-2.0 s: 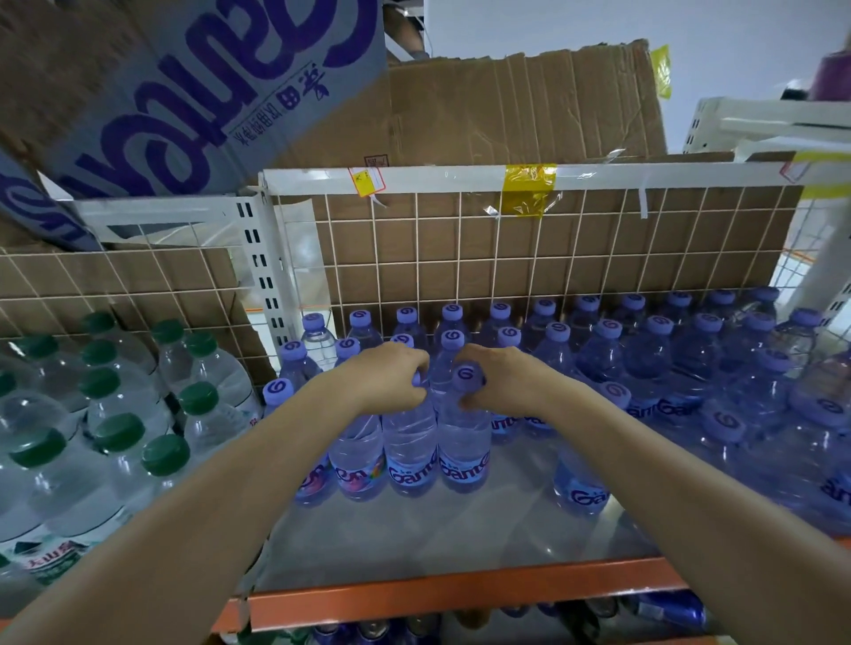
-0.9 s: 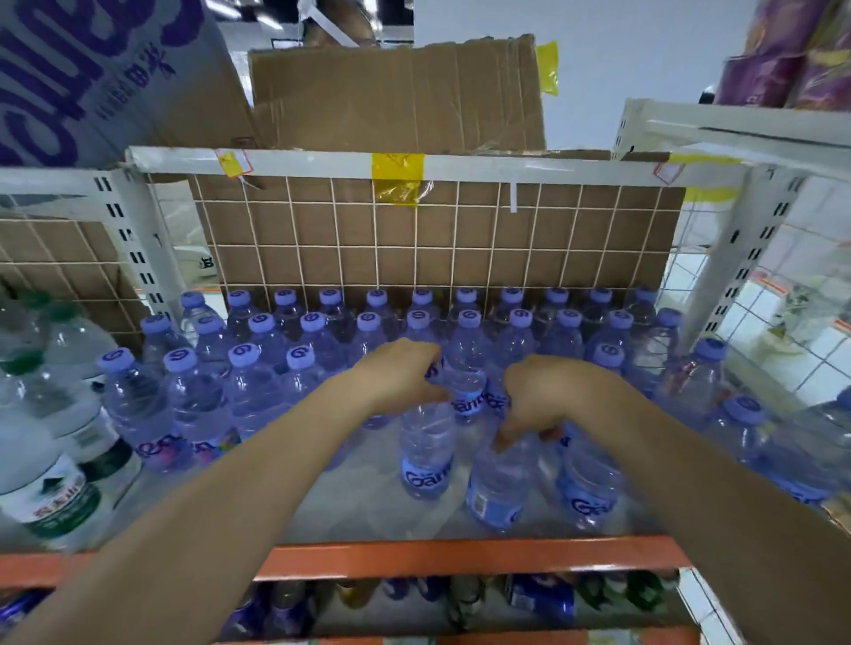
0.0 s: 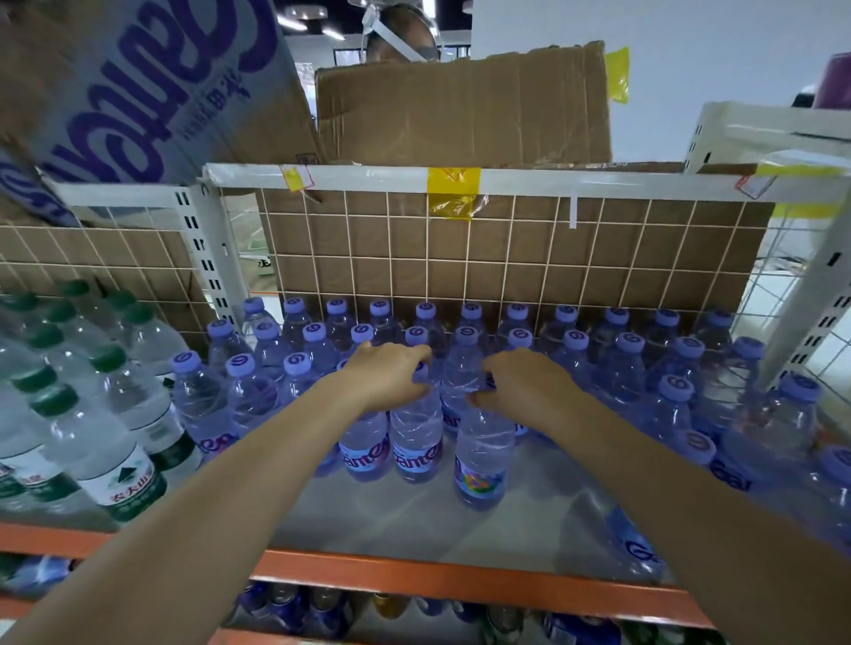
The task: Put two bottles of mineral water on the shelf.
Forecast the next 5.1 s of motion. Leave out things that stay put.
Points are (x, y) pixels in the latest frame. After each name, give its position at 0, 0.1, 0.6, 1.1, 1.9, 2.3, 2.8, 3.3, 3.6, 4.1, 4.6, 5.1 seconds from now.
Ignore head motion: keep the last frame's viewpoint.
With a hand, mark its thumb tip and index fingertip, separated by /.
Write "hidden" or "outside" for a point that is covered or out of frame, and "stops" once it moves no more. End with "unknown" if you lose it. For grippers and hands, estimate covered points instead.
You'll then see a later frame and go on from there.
blue-capped water bottle: (484, 446) (482, 447) (462, 426) (461, 424) (489, 425) stops
blue-capped water bottle: (652, 519) (652, 519) (652, 519) (652, 519) (652, 519) (672, 508) (551, 450) (535, 432) (542, 434) (548, 437) (602, 420) (602, 420)
blue-capped water bottle: (661, 415) (661, 415) (661, 415) (661, 415) (661, 411) (711, 440) (653, 452) (613, 435) (612, 434) (628, 435) (678, 446) (678, 446)
left hand: (428, 381)/(423, 365) (427, 379)/(421, 366) (417, 374)/(409, 368) (423, 389)/(417, 372) (643, 420)/(617, 408) (701, 456)/(700, 424) (568, 398)/(546, 386) (543, 385)/(528, 371) (536, 385)/(534, 384) (565, 372)/(554, 350) (825, 469)/(790, 439) (824, 456)/(806, 438)
right hand: (469, 392)/(497, 390) (468, 393)/(492, 392) (458, 381)/(450, 376) (461, 386)/(451, 358) (645, 367)/(665, 378) (673, 395)/(679, 390) (611, 399)/(625, 389) (577, 385)/(576, 366) (577, 383)/(572, 362) (605, 386)/(603, 355) (773, 364)/(768, 359) (760, 388)/(789, 389)

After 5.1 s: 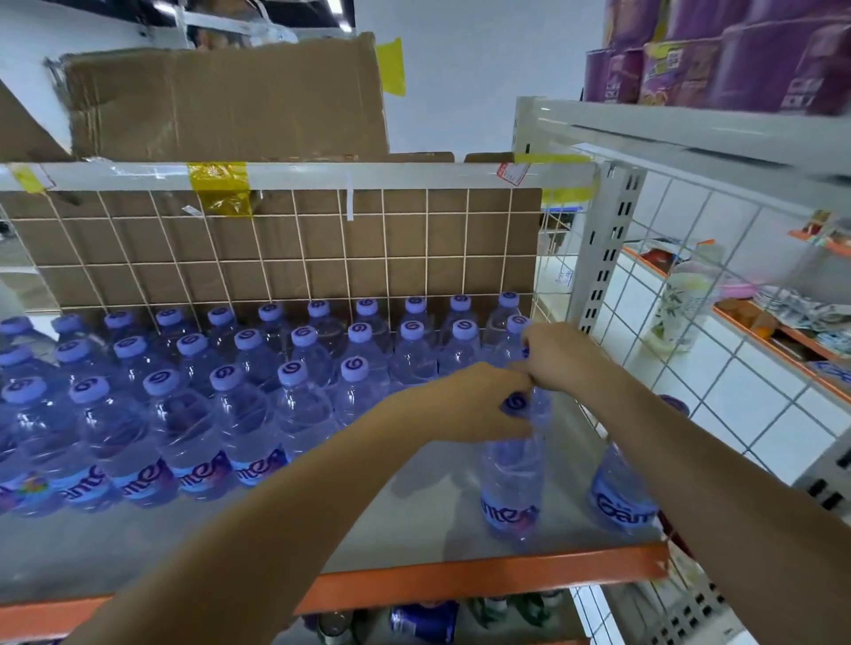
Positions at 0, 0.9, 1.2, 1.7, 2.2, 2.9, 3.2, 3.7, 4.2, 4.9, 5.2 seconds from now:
blue-capped water bottle: (512, 471) (420, 427) (419, 427) (421, 436) (421, 436) (421, 436) (421, 436) (421, 436) (421, 436) hidden hidden
blue-capped water bottle: (535, 406) (473, 422) (471, 423) (472, 420) (472, 420) (472, 420) (472, 420) (472, 420) (472, 420) hidden hidden
blue-capped water bottle: (629, 481) (629, 481) (629, 481) (629, 479) (622, 469) (528, 420) (528, 421) (521, 419) (521, 419) hidden hidden
left hand: (531, 421)/(520, 406) (436, 373)/(415, 364) (433, 372)/(416, 360) (476, 378)/(468, 346) (486, 369)/(475, 350) (484, 368)/(467, 353) (485, 369)/(466, 357) (451, 360)/(435, 346) (243, 351)/(243, 356) outside outside
right hand: (518, 363)/(537, 361) (468, 373)/(482, 367) (459, 376)/(472, 366) (574, 373)/(586, 354) (619, 394)/(620, 385) (535, 356)/(525, 355) (535, 352)/(533, 346) (503, 329)/(514, 332) (303, 356)/(303, 356) outside outside

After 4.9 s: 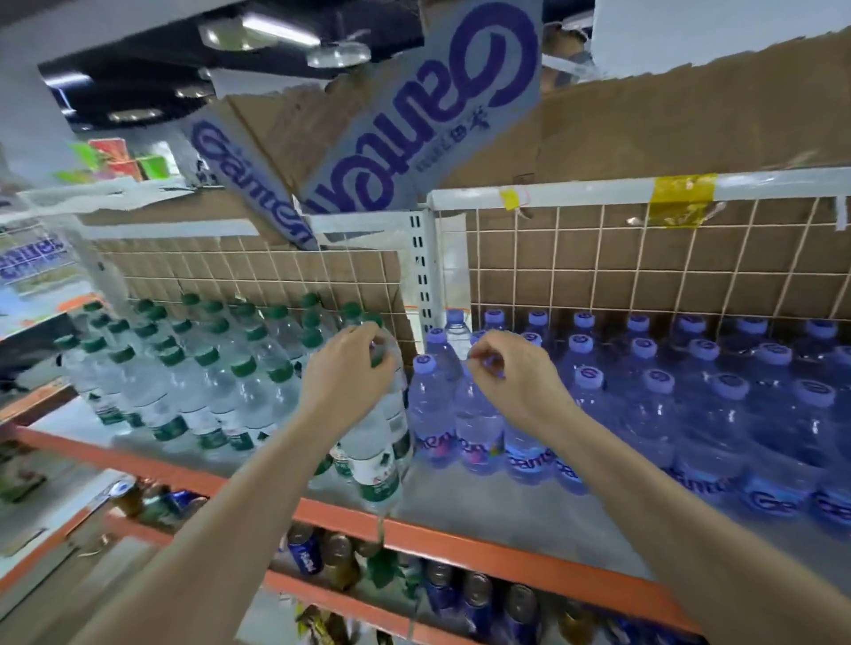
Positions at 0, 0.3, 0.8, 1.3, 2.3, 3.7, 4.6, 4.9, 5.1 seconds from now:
green-capped water bottle: hidden (373, 342) (377, 345) (386, 341) (383, 333) (346, 315) stops
green-capped water bottle: hidden hidden hidden hidden hidden (303, 328) (334, 318) (332, 318) (327, 316)
green-capped water bottle: hidden hidden hidden hidden hidden (284, 327) (305, 329) stops
left hand: (386, 345)/(384, 345) (353, 327)/(349, 324) (351, 316)/(353, 313) (363, 311)/(363, 306) (369, 307)/(370, 304) (290, 316)/(296, 309) (311, 304)/(316, 307) (311, 304)/(318, 303) (310, 307)/(320, 297)
right hand: (474, 363)/(473, 362) (410, 335)/(412, 334) (361, 326)/(376, 313) (381, 312)/(393, 306) (385, 302)/(395, 291) (309, 309)/(313, 304) (329, 307)/(343, 303) stops

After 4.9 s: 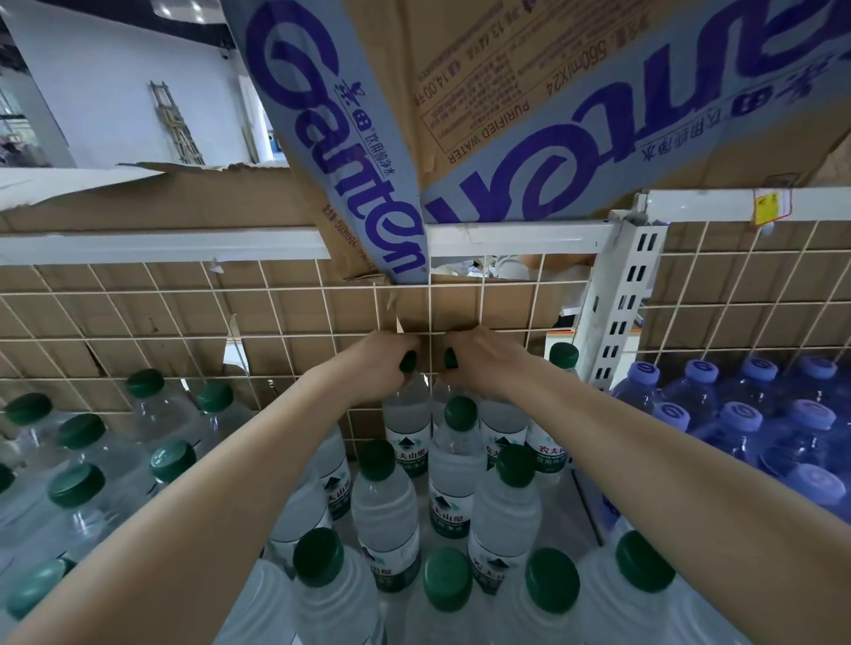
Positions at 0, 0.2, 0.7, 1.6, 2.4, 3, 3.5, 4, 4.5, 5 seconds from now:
green-capped water bottle: (330, 468) (330, 468) (330, 468) (350, 429) (354, 421) (352, 420) (357, 409) stops
green-capped water bottle: hidden hidden (244, 459) (293, 414) (304, 416) stops
green-capped water bottle: (504, 516) (504, 516) (504, 516) (504, 516) (504, 516) (504, 516) (504, 516) (505, 508) (550, 490) (580, 452)
green-capped water bottle: (456, 467) (456, 467) (456, 467) (456, 467) (456, 467) (456, 467) (456, 467) (457, 480) (462, 485) (500, 459)
left hand: (407, 374)/(414, 369) (406, 378)/(414, 359) (315, 395)/(311, 377) (293, 387)/(293, 377) (302, 377)/(305, 367) (307, 372)/(306, 362) (339, 356)/(329, 339) (491, 450)/(485, 392) (485, 437)/(468, 423) (525, 404)/(506, 390)
right hand: (438, 375)/(444, 361) (440, 378)/(449, 368) (368, 395)/(385, 388) (328, 392)/(363, 380) (352, 379)/(343, 363) (359, 373)/(337, 342) (392, 374)/(396, 356) (503, 495)/(490, 454) (546, 450)/(553, 428) (563, 407)/(575, 390)

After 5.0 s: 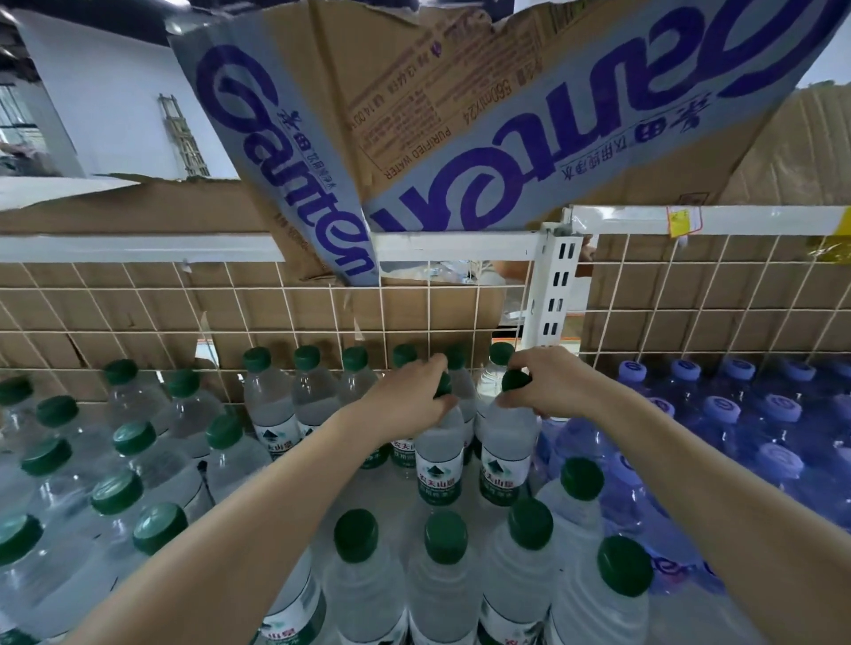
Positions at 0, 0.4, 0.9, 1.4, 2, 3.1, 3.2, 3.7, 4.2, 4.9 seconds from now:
green-capped water bottle: (439, 446) (456, 445) (460, 447) (451, 430) stops
green-capped water bottle: (444, 582) (444, 582) (444, 582) (444, 582) (438, 585) (401, 447) (400, 448) (393, 431) stops
green-capped water bottle: (363, 581) (363, 581) (363, 581) (363, 581) (361, 573) (350, 449) stops
left hand: (461, 395)/(446, 383) (468, 402)/(461, 385) (486, 406)/(459, 384) (441, 430)/(426, 427) (381, 513)/(353, 511) (343, 394)/(346, 378) (340, 398)/(336, 381) (303, 440)/(301, 457) (284, 505)/(299, 492) (180, 423)/(194, 392)
right hand: (494, 398)/(509, 383) (495, 400)/(505, 389) (504, 405)/(506, 381) (469, 420)/(476, 412) (416, 529)/(446, 513) (400, 399)/(405, 385) (396, 400)/(404, 377) (424, 439)/(431, 449) (448, 474)/(452, 472) (253, 447)/(272, 431)

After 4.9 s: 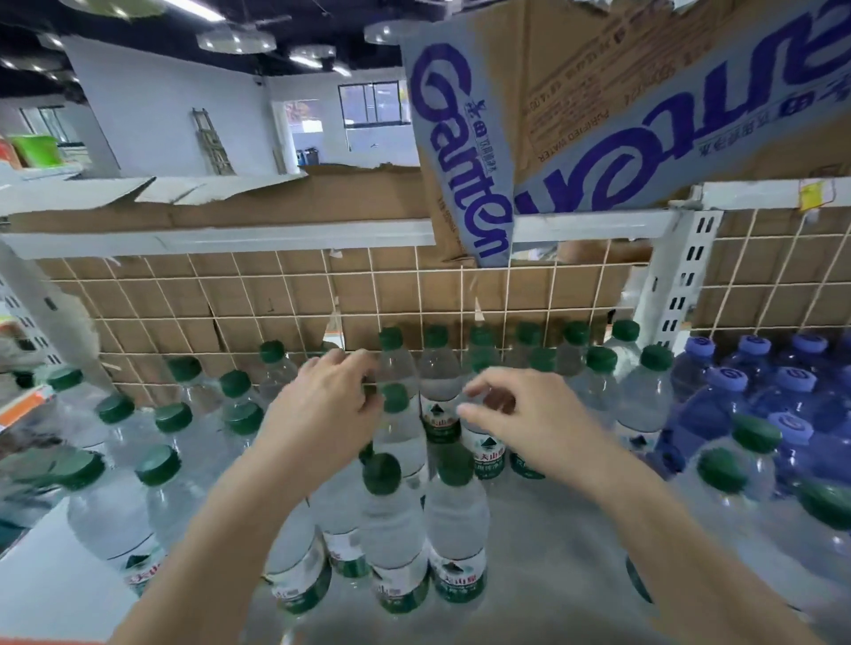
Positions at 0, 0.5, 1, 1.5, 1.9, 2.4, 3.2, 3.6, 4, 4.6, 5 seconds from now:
green-capped water bottle: (400, 434) (403, 427) (431, 409) stops
green-capped water bottle: (328, 427) (329, 428) (386, 419) stops
green-capped water bottle: (344, 392) (344, 392) (344, 392) (344, 392) (344, 392) (331, 408) (344, 379) (352, 369) (363, 357) stops
green-capped water bottle: (279, 372) (279, 372) (279, 372) (279, 372) (279, 372) (282, 397) (315, 415) (336, 414) (341, 403) stops
left hand: (383, 385)/(383, 360) (341, 413)/(340, 402) (403, 371)/(394, 366) (397, 374)/(396, 366) (337, 327)/(333, 317) (276, 358)/(287, 343) (324, 377)/(323, 367) (350, 372)/(341, 367) (359, 346)/(346, 334) (414, 481)/(389, 467) (419, 476)/(390, 476)
right hand: (453, 405)/(457, 394) (384, 399)/(399, 380) (421, 373)/(419, 353) (423, 377)/(417, 347) (388, 354)/(389, 334) (329, 377)/(334, 356) (353, 347)/(351, 337) (359, 352)/(369, 339) (419, 362)/(416, 366) (436, 503)/(445, 464) (439, 491)/(460, 471)

